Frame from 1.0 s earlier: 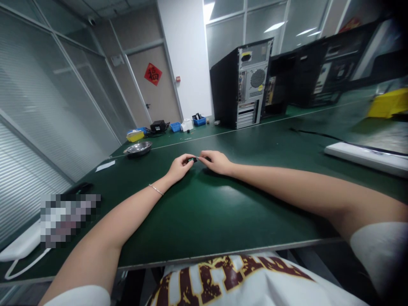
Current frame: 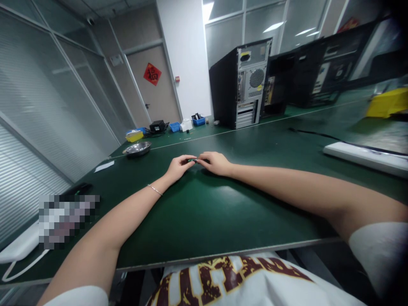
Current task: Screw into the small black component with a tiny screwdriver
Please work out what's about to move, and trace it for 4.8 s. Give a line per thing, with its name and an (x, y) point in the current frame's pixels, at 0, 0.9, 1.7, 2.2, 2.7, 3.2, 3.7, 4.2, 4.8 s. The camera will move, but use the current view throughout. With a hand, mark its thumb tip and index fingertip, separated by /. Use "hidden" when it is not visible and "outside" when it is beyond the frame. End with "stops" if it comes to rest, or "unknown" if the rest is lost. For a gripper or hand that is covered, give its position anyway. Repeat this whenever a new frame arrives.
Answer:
left hand: (195, 163)/(196, 159) (196, 164)/(196, 157) (194, 161)/(197, 159) (195, 161)/(197, 160) (193, 160)/(192, 158) (196, 164)/(199, 165) (196, 163)/(198, 163) (199, 174)/(196, 167) (196, 167)/(194, 157)
right hand: (198, 161)/(198, 164) (198, 160)/(198, 163) (199, 161)/(198, 164) (198, 160)/(198, 164) (199, 159)/(199, 162) (199, 159)/(199, 163) (199, 160)/(199, 163) (202, 170)/(200, 167) (200, 166)/(200, 161)

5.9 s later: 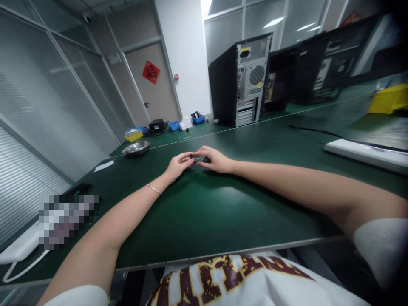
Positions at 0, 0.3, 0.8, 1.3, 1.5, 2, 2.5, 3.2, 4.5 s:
right hand: (198, 163)/(190, 156) (198, 165)/(190, 158) (199, 162)/(193, 155) (199, 162)/(194, 157) (198, 162)/(196, 156) (198, 160)/(200, 164) stops

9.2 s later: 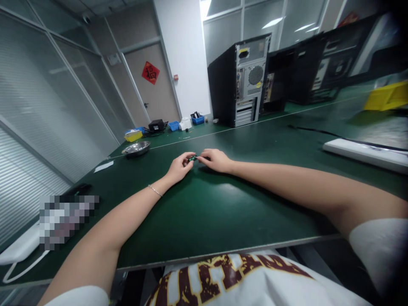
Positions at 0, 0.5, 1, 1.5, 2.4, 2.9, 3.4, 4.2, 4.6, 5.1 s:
small black component with green circuit board: (191, 159) (191, 160) (193, 158) (195, 165) (192, 169) (191, 162) stops
left hand: (193, 162)/(195, 155) (193, 161)/(196, 157) (194, 160)/(195, 155) (196, 165)/(199, 164) (200, 172)/(195, 168) (194, 168)/(192, 159) (196, 169)/(193, 159) stops
right hand: (198, 159)/(200, 163) (198, 160)/(200, 164) (198, 158)/(200, 164) (198, 157)/(201, 163) (201, 163)/(198, 163) (204, 169)/(200, 167) (200, 165)/(198, 161) stops

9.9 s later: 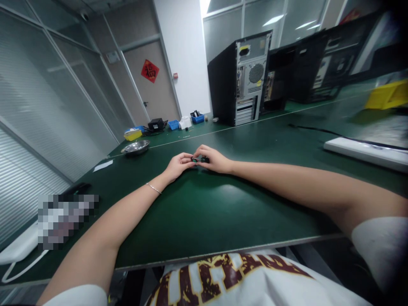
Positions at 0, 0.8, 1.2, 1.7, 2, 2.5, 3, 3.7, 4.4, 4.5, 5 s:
left hand: (196, 164)/(193, 158) (195, 163)/(193, 156) (195, 163)/(193, 157) (195, 164)/(194, 156) (195, 165)/(195, 157) (194, 165)/(195, 157) (191, 157)/(195, 154) (194, 159)/(195, 154) (195, 161)/(196, 157) stops

